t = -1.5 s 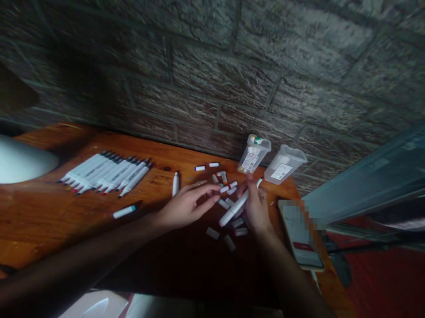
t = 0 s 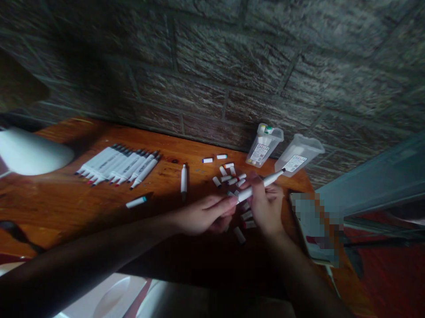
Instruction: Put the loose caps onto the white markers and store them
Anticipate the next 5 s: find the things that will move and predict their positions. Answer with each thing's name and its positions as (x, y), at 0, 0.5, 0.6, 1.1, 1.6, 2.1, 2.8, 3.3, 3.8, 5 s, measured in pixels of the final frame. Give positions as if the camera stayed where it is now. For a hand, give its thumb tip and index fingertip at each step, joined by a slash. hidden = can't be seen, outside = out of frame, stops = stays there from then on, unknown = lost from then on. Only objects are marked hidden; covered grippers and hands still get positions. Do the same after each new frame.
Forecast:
white dual-tip marker: (259, 185) (259, 173) (240, 187) (245, 182) (261, 179) (259, 180) (250, 188) (247, 192) (247, 196) (259, 197)
white marker cap with reddish end: (232, 201) (216, 174) (213, 172) (216, 171) (223, 190) (224, 191) (226, 204) (227, 206) (231, 206) hidden
left hand: (237, 201)/(228, 219) (223, 176)/(223, 184) (224, 177)/(224, 182) (222, 178)/(224, 188) (228, 196)/(223, 205) (230, 199)/(230, 204) (232, 212)/(226, 215) (231, 214)/(227, 211) (228, 214)/(227, 208) (225, 215)/(220, 213)
right hand: (247, 176)/(242, 193) (253, 172)/(247, 194) (244, 178)/(236, 198) (247, 175)/(240, 182) (263, 168)/(260, 173) (253, 172)/(251, 176) (235, 186)/(237, 193) (238, 183)/(233, 197) (232, 189)/(233, 205) (241, 183)/(248, 207)

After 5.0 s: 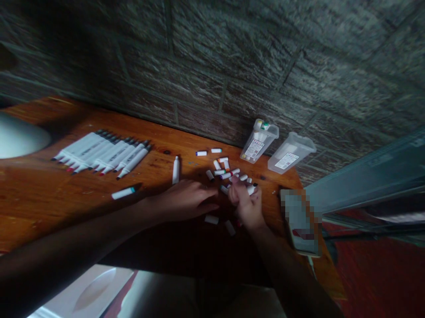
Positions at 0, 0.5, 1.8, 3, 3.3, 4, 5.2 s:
white dual-tip marker: (250, 190) (244, 185) (252, 179) (249, 180) (248, 178) (241, 180) (231, 185)
left hand: (216, 207)/(211, 205) (216, 194)/(209, 198) (210, 192)/(215, 195) (216, 197)/(196, 202) (217, 200)/(196, 204) (216, 204)/(199, 207) (213, 208)/(206, 209)
right hand: (234, 175)/(239, 200) (231, 176)/(231, 194) (237, 177)/(245, 187) (234, 178)/(241, 188) (234, 177)/(240, 187) (228, 179)/(234, 189) (220, 181)/(221, 190)

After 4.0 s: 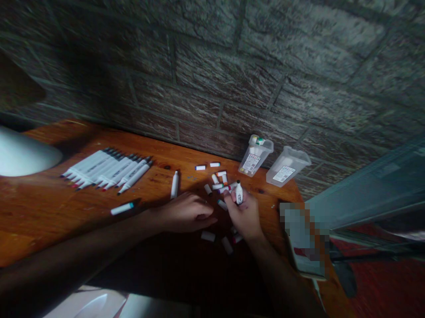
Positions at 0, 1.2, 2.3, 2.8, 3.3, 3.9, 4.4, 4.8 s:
white dual-tip marker: (239, 194) (230, 199) (230, 199) (225, 201) (221, 204) (219, 206) (218, 207) (236, 194)
left hand: (214, 220)/(198, 223) (211, 224)/(205, 225) (210, 224)/(207, 226) (211, 224)/(208, 225) (213, 225)/(216, 225) (210, 230)/(217, 227) (209, 227)/(216, 228) (210, 227)/(203, 228)
right hand: (226, 194)/(233, 204) (218, 196)/(220, 205) (218, 197)/(220, 206) (215, 199)/(219, 209) (212, 204)/(218, 212) (211, 208)/(216, 215) (212, 209)/(216, 215) (223, 193)/(221, 202)

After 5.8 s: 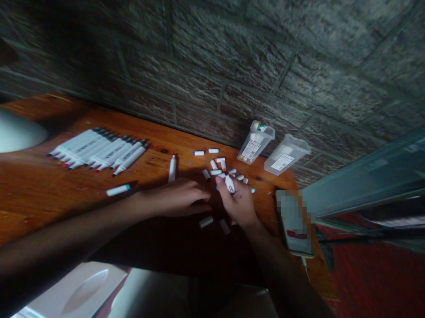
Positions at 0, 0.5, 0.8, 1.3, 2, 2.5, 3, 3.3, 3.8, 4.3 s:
white dual-tip marker: (230, 184) (226, 185) (222, 188) (216, 190) (216, 190) (216, 191) (217, 189) (217, 190) (218, 190) (222, 192)
left hand: (209, 208)/(203, 210) (207, 208)/(205, 209) (208, 209)/(212, 208) (207, 209)/(216, 206) (207, 209)/(215, 207) (207, 210)/(215, 206) (206, 210)/(214, 208) (206, 210)/(215, 207) (207, 210)/(214, 208) (207, 211)/(210, 209)
right hand: (218, 180)/(222, 193) (215, 182)/(220, 195) (211, 186)/(218, 198) (207, 190)/(214, 200) (208, 191)/(214, 200) (207, 191)/(213, 200) (209, 189)/(215, 199) (208, 190)/(213, 198) (209, 190)/(214, 198) (212, 187)/(217, 196)

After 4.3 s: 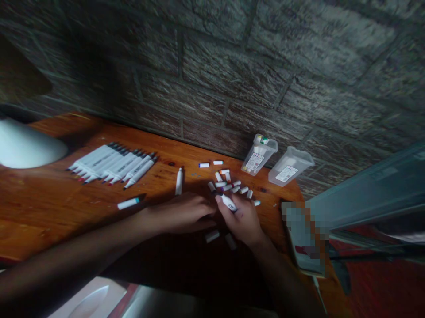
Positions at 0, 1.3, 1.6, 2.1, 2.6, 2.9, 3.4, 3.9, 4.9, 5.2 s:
white dual-tip marker: (228, 203) (259, 202) (270, 200) (265, 188) (264, 191) (255, 194) (252, 195) (251, 195) (241, 200) (241, 202)
white marker cap with reddish end: hidden hidden (243, 201) (238, 187) (236, 192) (230, 196) (229, 198) (229, 198) (224, 207) (223, 208)
left hand: (214, 222)/(216, 220) (214, 223)/(203, 223) (214, 214)/(212, 216) (220, 216)/(206, 217) (218, 199)/(221, 190) (220, 199)/(223, 193) (220, 201)/(222, 198) (220, 201)/(221, 200) (218, 211)/(218, 208) (217, 213)/(221, 206)
right hand: (219, 198)/(224, 207) (240, 187)/(249, 205) (270, 175)/(260, 195) (280, 175)/(258, 187) (272, 175)/(254, 187) (253, 178)/(241, 191) (247, 179)/(237, 194) (244, 180)/(234, 195) (227, 191)/(225, 204) (226, 193)/(223, 205)

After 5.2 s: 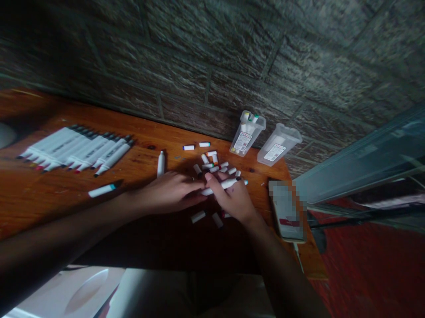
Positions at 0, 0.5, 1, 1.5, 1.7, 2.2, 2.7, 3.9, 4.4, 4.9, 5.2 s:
white dual-tip marker: (224, 185) (220, 189) (219, 188) (218, 188) (215, 191) (215, 195) (214, 194) (215, 185) (208, 202) (182, 218) (211, 188)
white marker cap with reddish end: (207, 192) (201, 195) (198, 193) (196, 193) (193, 191) (194, 191) (193, 190) (191, 188) (190, 192) (184, 192) hidden
left hand: (202, 197)/(206, 191) (198, 203)/(205, 196) (197, 202)/(204, 194) (197, 200)/(203, 192) (195, 199)/(201, 192) (194, 197)/(200, 189) (195, 197)/(199, 191) (198, 194)/(197, 189) (189, 194)/(194, 192) (182, 193)/(192, 190) (193, 190)/(194, 190)
right hand: (208, 177)/(207, 189) (205, 181)/(207, 194) (204, 182)/(207, 194) (202, 186)/(203, 195) (200, 189)/(201, 197) (198, 197)/(194, 196) (197, 195)/(194, 195) (200, 184)/(202, 194) (193, 206)/(191, 205) (191, 212)/(192, 206) (198, 188)/(198, 196)

